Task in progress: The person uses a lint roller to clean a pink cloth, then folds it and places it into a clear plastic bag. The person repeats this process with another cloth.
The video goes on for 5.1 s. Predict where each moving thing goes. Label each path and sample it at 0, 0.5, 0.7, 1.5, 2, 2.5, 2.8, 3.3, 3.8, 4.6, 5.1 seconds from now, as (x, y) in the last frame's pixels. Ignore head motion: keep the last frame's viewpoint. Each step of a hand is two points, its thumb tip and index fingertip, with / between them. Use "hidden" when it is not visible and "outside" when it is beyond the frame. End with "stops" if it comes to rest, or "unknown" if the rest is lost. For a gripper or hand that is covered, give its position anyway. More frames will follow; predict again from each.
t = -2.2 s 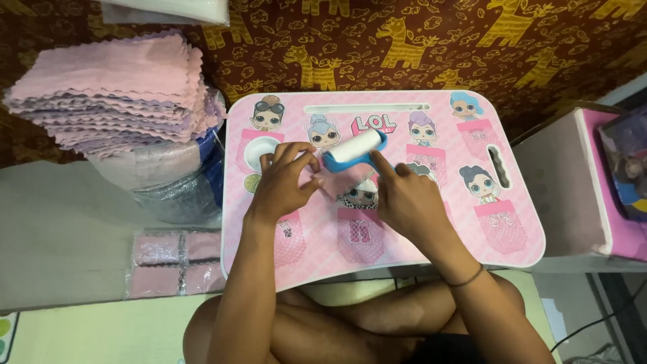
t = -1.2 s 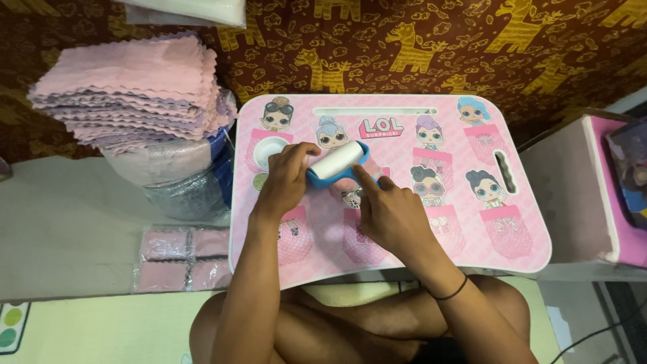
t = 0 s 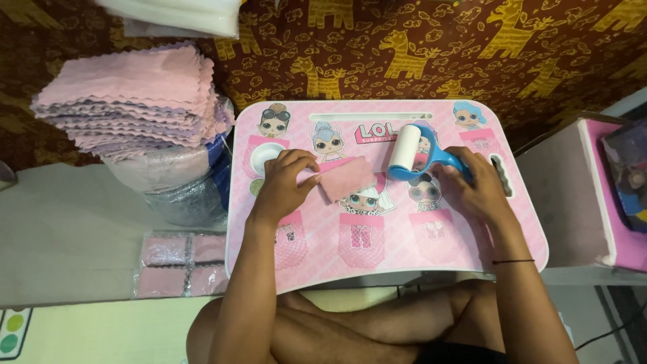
blue lint roller: (419, 154) (451, 103) outside outside outside stops
folded pink cloth: (346, 178) (345, 180) (347, 179) (349, 179) (348, 177) (351, 173) (353, 170) (354, 168) (356, 157) (360, 163) (360, 162)
left hand: (318, 180)/(318, 175) (315, 183)/(318, 174) (318, 176)/(320, 170) (330, 183)/(318, 179) (326, 185)/(317, 179) (329, 183)/(318, 181) (331, 180)/(319, 182) (341, 183)/(332, 183) (339, 179)/(329, 178) (155, 27)/(173, 42) outside/(173, 29)
right hand: (446, 169)/(444, 153) (472, 154)/(504, 126) (509, 90)/(572, 31) (408, 10)/outside (365, 164)/(365, 141) (356, 164)/(356, 156) (353, 156)/(358, 141) (343, 152)/(340, 129) (355, 139)/(345, 119) (352, 140)/(342, 126) (353, 142)/(344, 127)

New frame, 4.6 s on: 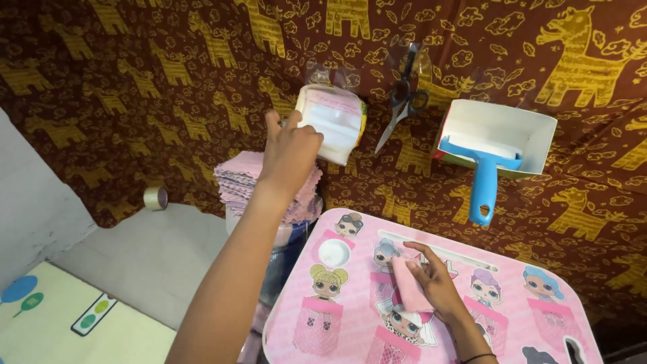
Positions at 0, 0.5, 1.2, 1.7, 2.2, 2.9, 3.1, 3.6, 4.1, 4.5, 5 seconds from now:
folded pink cloth: (411, 284) (412, 283) (428, 275) (419, 274) (425, 260) (418, 266) (415, 266) (414, 270) (420, 279) stops
clear plastic bag: hidden (329, 150) (379, 309) (380, 269) (391, 262) (388, 287) (394, 281) (397, 284) (397, 283) (397, 284) (400, 288)
left hand: (304, 149)/(309, 159) (316, 139)/(314, 154) (374, 336)/(370, 317) (383, 285)/(367, 269) (386, 271)/(381, 260) (399, 294)/(399, 262) (396, 285)/(396, 254) (399, 274)/(398, 260) (398, 271)/(402, 261) (399, 269)/(402, 260) (404, 272)/(405, 261)
right hand: (409, 260)/(404, 247) (409, 262)/(405, 248) (430, 267)/(429, 236) (422, 272)/(428, 240) (428, 257)/(443, 234) (419, 257)/(426, 253) (419, 259)/(422, 261) (417, 264)/(423, 264) (418, 258)/(417, 259) (414, 267)/(421, 260) (412, 266)/(415, 272)

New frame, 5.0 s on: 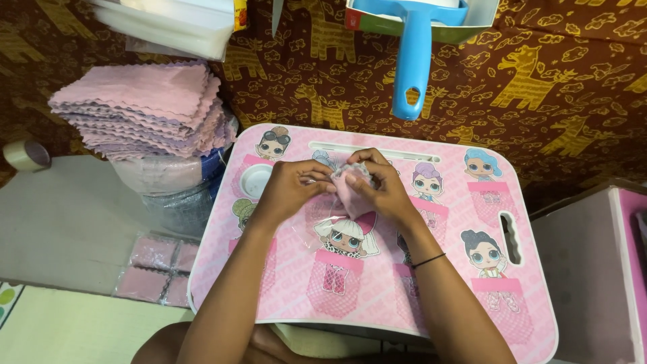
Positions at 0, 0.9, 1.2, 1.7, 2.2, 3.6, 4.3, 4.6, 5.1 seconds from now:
folded pink cloth: (354, 189) (355, 201) (354, 201) (346, 194) (342, 183) (331, 206) (334, 200) (333, 192) (341, 189)
clear plastic bag: (334, 205) (339, 208) (341, 207) (342, 201) (340, 199) (332, 196) (335, 192) (334, 186) (341, 185)
left hand: (335, 186)/(335, 173) (350, 202)/(346, 197) (350, 205)/(346, 196) (351, 184)/(344, 183) (330, 171)/(324, 170) (326, 160)/(329, 158) (334, 180)/(335, 164) (320, 163)/(325, 158) (334, 172)/(334, 168)
right hand: (344, 178)/(349, 184) (342, 187)/(348, 185) (339, 187)/(341, 183) (350, 175)/(345, 169) (346, 182)/(345, 160) (348, 185)/(354, 181) (344, 194)/(352, 151) (364, 161)/(359, 152) (344, 187)/(350, 171)

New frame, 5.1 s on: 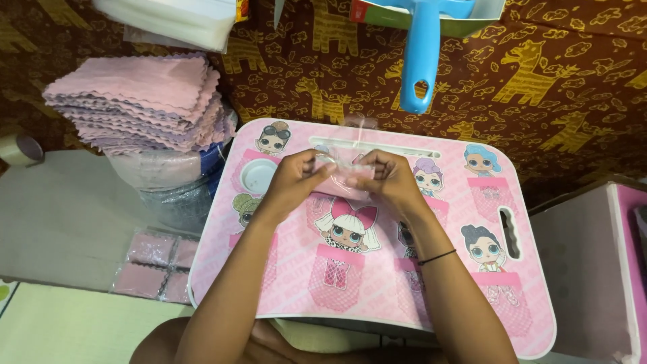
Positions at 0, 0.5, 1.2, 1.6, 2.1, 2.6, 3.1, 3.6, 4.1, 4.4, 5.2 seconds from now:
folded pink cloth: (341, 184) (337, 180) (336, 190) (342, 190) (341, 185) (342, 188) (349, 175) (345, 180) (343, 184) (341, 182) (323, 169)
clear plastic bag: (341, 180) (337, 177) (336, 187) (342, 188) (341, 184) (342, 187) (349, 173) (345, 179) (343, 183) (341, 181) (323, 169)
left hand: (334, 167)/(334, 162) (329, 162)/(333, 156) (319, 164)/(329, 156) (319, 167)/(332, 159) (315, 165)/(328, 162) (313, 186)/(329, 165) (304, 156)/(303, 153) (327, 186)/(326, 151) (326, 173)/(326, 155) (331, 185)/(329, 191) (308, 172)/(309, 176)
right hand: (344, 182)/(350, 166) (351, 171)/(354, 152) (361, 171)/(353, 162) (369, 169)/(357, 162) (376, 171)/(364, 168) (360, 170)/(357, 163) (376, 159)/(372, 159) (365, 165)/(362, 157) (357, 183)/(352, 170) (354, 180)/(353, 170) (358, 175)/(354, 169)

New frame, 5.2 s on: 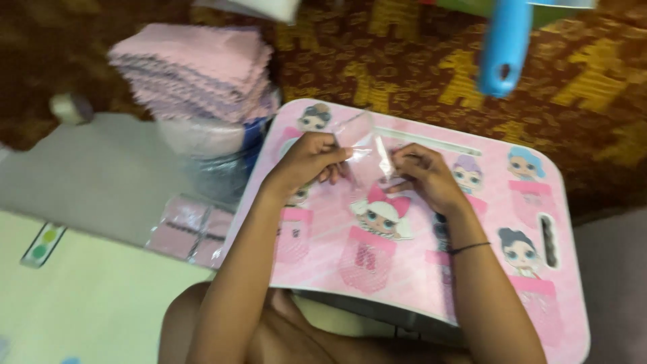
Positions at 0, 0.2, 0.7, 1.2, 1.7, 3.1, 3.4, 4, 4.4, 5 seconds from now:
folded pink cloth: (364, 152) (313, 166) (173, 211) (172, 243) (162, 248) (158, 239) stops
clear plastic bag: (364, 152) (312, 164) (173, 211) (172, 243) (162, 248) (158, 239) stops
bagged pink cloth: (206, 253) (206, 253) (206, 253) (206, 253) (206, 253) (217, 255) (216, 257) (211, 242) (221, 254) (224, 253)
left hand: (347, 154)/(347, 158) (299, 163)/(291, 174) (168, 214)/(162, 226) (166, 244)/(169, 257) (156, 253)/(160, 262) (203, 262)/(210, 242) (208, 275)/(212, 242) (199, 237)/(201, 237) (205, 249)/(215, 245) (212, 264)/(225, 243)
right hand: (396, 163)/(392, 156) (399, 163)/(393, 158) (407, 162)/(399, 163) (409, 161)/(400, 163) (408, 162)/(400, 162) stops

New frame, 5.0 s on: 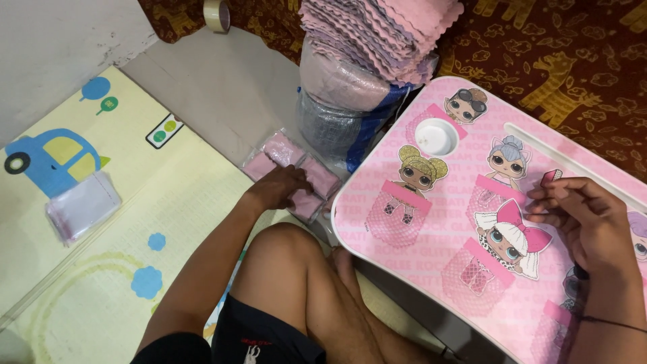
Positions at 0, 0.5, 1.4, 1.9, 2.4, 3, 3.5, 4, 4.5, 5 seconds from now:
folded pink cloth: (260, 167) (271, 175) (267, 172) (267, 173) (262, 173) (267, 175) (268, 176) (261, 168) stops
clear plastic bag: (260, 167) (271, 175) (267, 172) (267, 173) (262, 173) (267, 175) (268, 176) (261, 168) stops
left hand: (291, 207)/(310, 194) (286, 163)/(271, 146) (247, 134)/(250, 156) (260, 174)/(239, 156) (252, 168)/(239, 165) (269, 181)/(277, 162) (278, 172)/(270, 161) (293, 193)/(285, 175) (292, 202)/(293, 181) (286, 193)/(284, 184)

